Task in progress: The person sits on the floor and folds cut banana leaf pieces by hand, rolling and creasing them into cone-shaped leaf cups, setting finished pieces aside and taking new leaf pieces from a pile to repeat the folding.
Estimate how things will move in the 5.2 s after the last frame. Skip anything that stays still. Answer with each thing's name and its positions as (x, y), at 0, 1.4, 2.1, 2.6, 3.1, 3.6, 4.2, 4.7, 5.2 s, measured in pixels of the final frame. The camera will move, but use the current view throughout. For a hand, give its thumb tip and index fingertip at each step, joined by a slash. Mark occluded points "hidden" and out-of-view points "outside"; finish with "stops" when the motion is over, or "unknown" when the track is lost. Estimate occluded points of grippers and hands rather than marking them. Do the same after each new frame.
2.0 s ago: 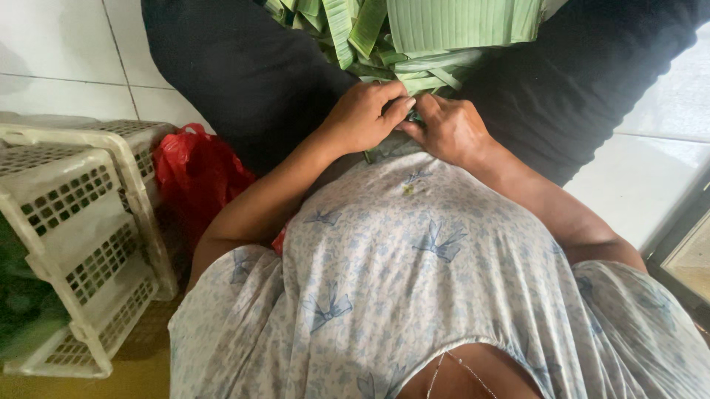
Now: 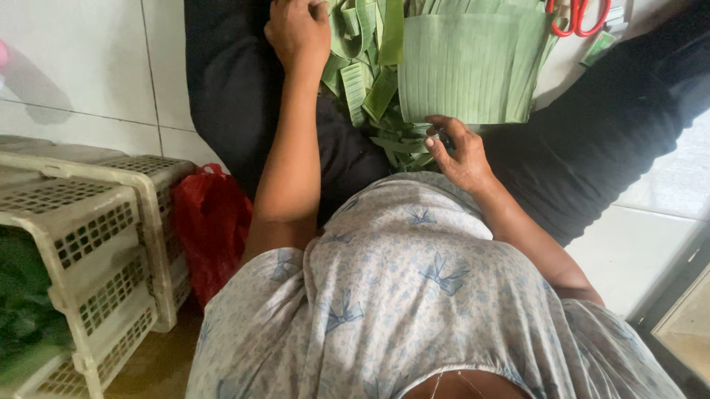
small teal stapler: (443, 139) (468, 8) (469, 28) (470, 45) (470, 99) (475, 90) (482, 79) (479, 95) (483, 86)
narrow banana leaf piece: hidden (364, 41) (370, 55) (408, 68) (414, 74) (428, 47) (434, 61) (440, 94) (456, 77)
wide banana leaf sheet: (470, 69) (470, 69) (470, 69) (470, 69) (470, 69) (470, 69) (470, 69) (470, 69) (444, 72)
right hand: (430, 141)/(434, 121) outside unknown

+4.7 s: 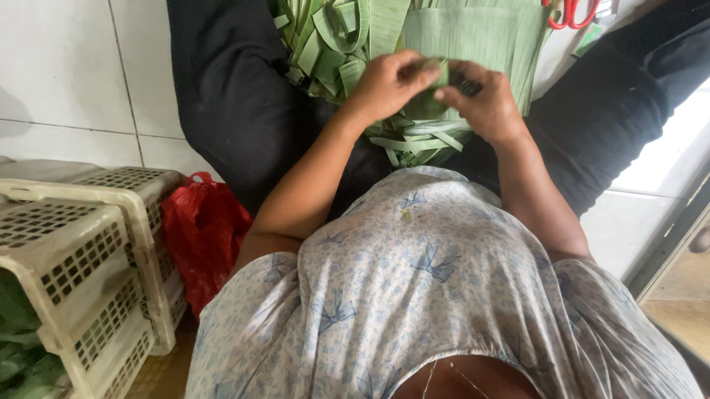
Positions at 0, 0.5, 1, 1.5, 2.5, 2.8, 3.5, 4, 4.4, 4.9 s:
small teal stapler: (468, 86) (470, 77) (458, 74) (442, 97) (450, 116) (455, 106) (455, 127) (474, 140) (467, 137) (457, 148)
narrow banana leaf piece: (429, 86) (443, 68) hidden hidden hidden hidden hidden hidden hidden hidden
wide banana leaf sheet: (469, 51) (453, 70) (482, 91) (457, 126) (467, 159) (481, 199) (457, 211) (461, 201) (463, 216) (449, 189)
left hand: (434, 71)/(424, 75) (408, 51)/(399, 52) (400, 49)/(418, 38) (410, 94)/(412, 71) (412, 111)/(410, 83) (421, 113)/(420, 90) (412, 117)/(419, 109) (418, 104)/(427, 109) (436, 130)/(428, 123) (413, 103)/(428, 116)
right hand: (440, 92)/(446, 64) (444, 66)/(448, 56) (433, 67)/(441, 52) (420, 93)/(417, 84) (430, 113)/(434, 84) (428, 103)/(428, 85) (432, 118)/(426, 109) (446, 128)/(446, 123) (444, 127)/(448, 120) (453, 110)/(454, 113)

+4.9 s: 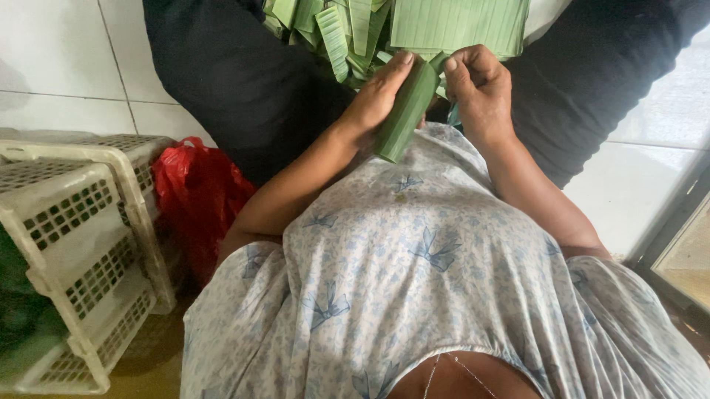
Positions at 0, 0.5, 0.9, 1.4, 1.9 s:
small teal stapler: (456, 109) (428, 118) (423, 122) (419, 121) (470, 89)
wide banana leaf sheet: (407, 110) (382, 137) (380, 144) (373, 145) (401, 75)
left hand: (406, 60)/(423, 75) (405, 90)/(399, 94) (407, 98)/(401, 99) (398, 97)/(396, 100) (358, 40)/(392, 30)
right hand: (449, 67)/(451, 71) (409, 135)/(421, 84) (403, 138)/(416, 95) (404, 128)/(411, 99) (445, 87)/(452, 54)

